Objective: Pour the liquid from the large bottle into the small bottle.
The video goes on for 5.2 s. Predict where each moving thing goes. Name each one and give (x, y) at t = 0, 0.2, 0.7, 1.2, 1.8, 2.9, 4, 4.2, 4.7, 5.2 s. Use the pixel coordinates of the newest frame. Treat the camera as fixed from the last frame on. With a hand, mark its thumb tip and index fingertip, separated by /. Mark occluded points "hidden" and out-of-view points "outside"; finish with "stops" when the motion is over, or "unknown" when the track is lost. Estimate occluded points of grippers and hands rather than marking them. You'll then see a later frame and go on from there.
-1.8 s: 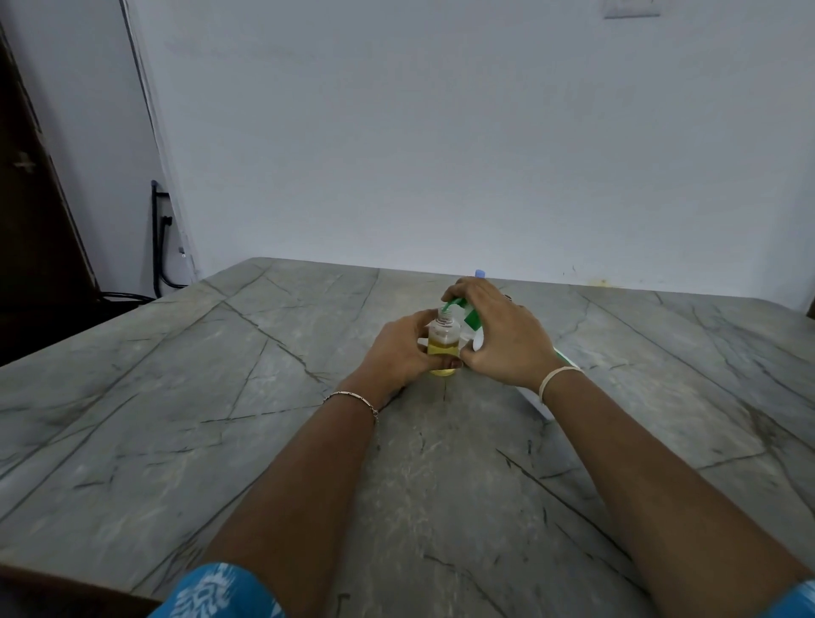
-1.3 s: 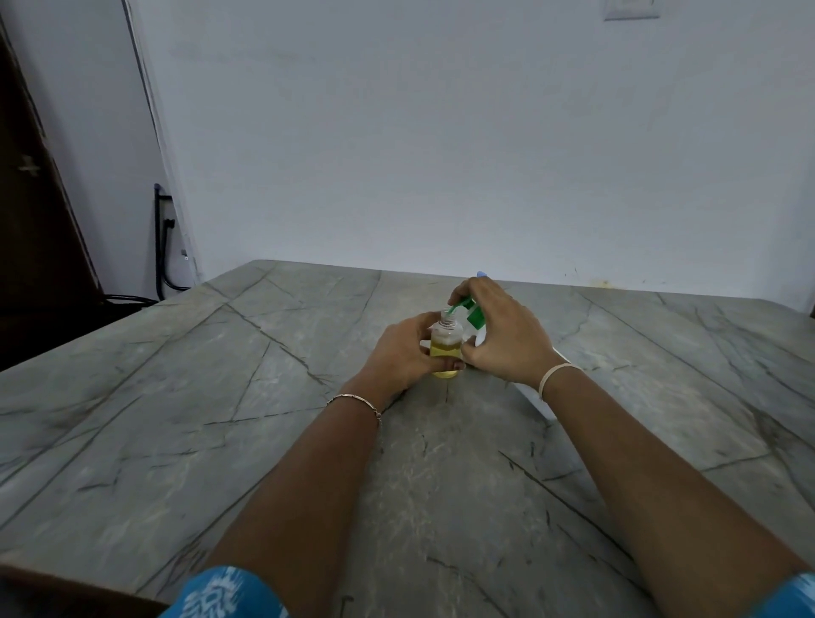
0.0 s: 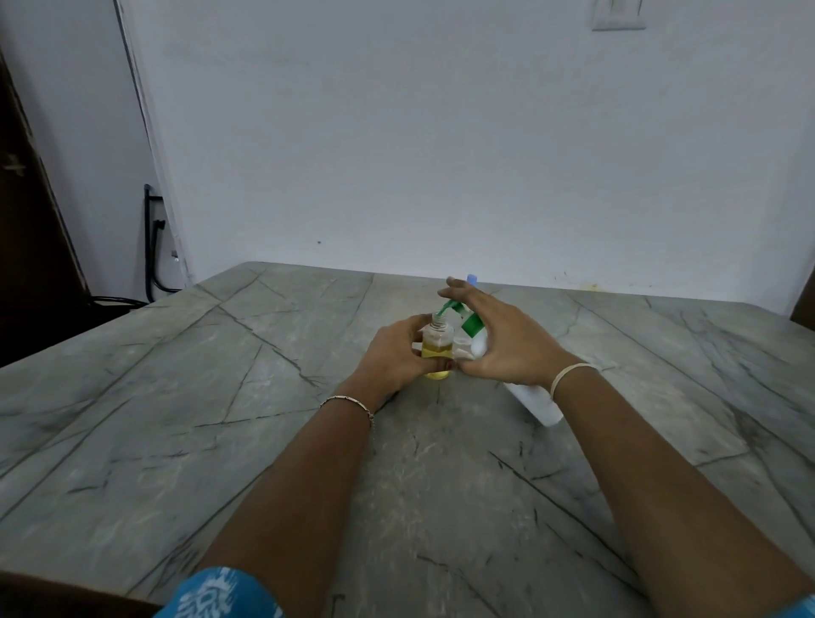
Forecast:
right hand: (449, 361)/(442, 292) (456, 364)/(450, 283) (453, 357)/(449, 300) stops

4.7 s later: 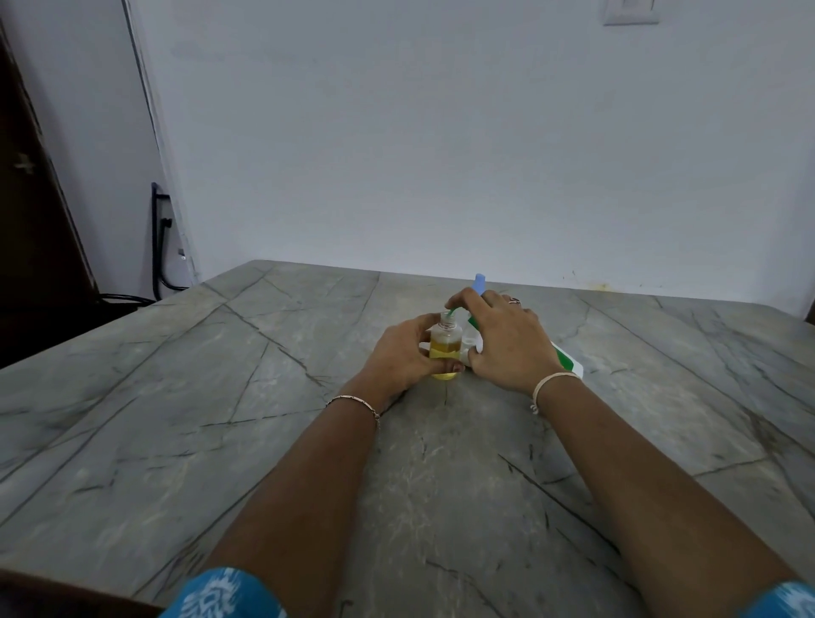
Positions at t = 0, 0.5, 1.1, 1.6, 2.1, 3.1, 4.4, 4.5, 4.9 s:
right hand: (469, 348)/(455, 307) (464, 352)/(446, 293) (464, 350)/(450, 301) (468, 351)/(452, 302) (469, 351)/(452, 301) (472, 349)/(455, 304) stops

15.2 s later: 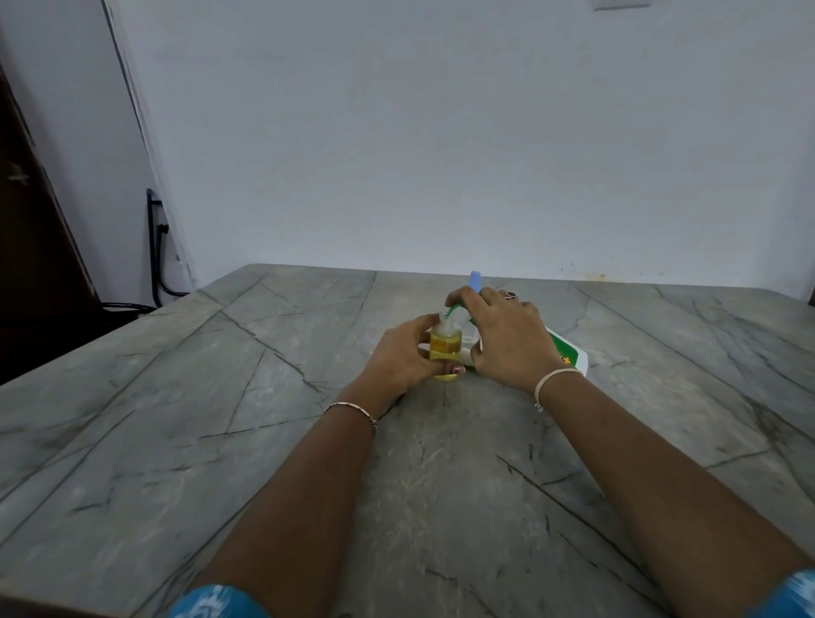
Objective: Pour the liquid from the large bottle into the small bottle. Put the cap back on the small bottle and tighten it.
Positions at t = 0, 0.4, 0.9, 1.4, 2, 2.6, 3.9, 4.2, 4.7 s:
large white bottle with green pump: (520, 343) (521, 342) (522, 343) (520, 343) (520, 346) (567, 326) stops
white spray cap with dip tube: (466, 356) (466, 356) (466, 356) (466, 356) (466, 356) (466, 356) (470, 358) (471, 355) (499, 282)
left hand: (464, 372)/(446, 321) (465, 372)/(445, 322) (464, 372)/(443, 318) (465, 369)/(439, 318) (464, 372)/(444, 321) (466, 369)/(449, 317) (451, 366)/(426, 318) (450, 366)/(425, 330) (454, 373)/(428, 334)
right hand: (471, 348)/(454, 303) (473, 346)/(455, 303) (474, 348)/(454, 301) (470, 347)/(452, 299) (475, 343)/(457, 280) (548, 297)/(583, 241) (472, 344)/(480, 326) (461, 356)/(471, 347) (487, 288)/(494, 281)

